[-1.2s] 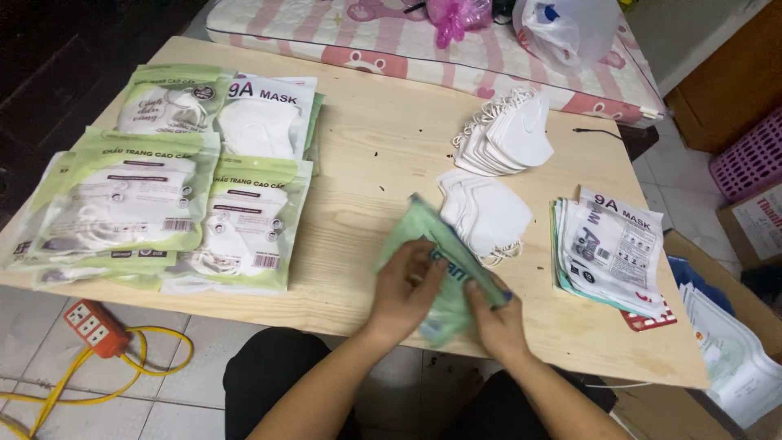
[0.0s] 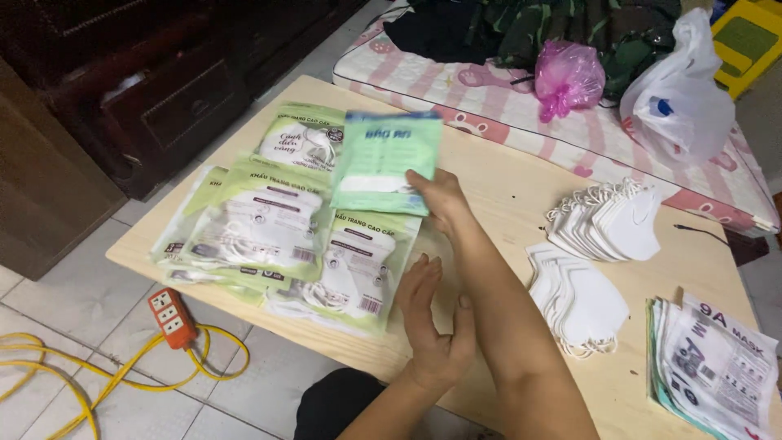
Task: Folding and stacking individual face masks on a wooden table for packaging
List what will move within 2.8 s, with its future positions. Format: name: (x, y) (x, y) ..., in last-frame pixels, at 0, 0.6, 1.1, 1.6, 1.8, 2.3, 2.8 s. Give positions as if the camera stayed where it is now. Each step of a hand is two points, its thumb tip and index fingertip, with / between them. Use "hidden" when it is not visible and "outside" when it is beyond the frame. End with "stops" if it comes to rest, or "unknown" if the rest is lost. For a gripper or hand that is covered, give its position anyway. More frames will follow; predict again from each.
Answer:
small bunch of white face masks: (589, 301) (589, 301) (582, 316) (579, 316) (557, 330) (550, 327) (540, 339)
left hand: (458, 299)/(437, 272) (487, 304)/(483, 281) (535, 323)/(532, 303) (516, 301)/(515, 288) (546, 304)/(543, 293) (506, 293)/(515, 299) (526, 307)/(540, 308)
right hand: (407, 174)/(410, 174) (600, 308)/(627, 290) (588, 324)/(613, 296) (605, 319)/(609, 307) (583, 324)/(586, 311) (588, 324)/(591, 311) (568, 325)/(571, 318)

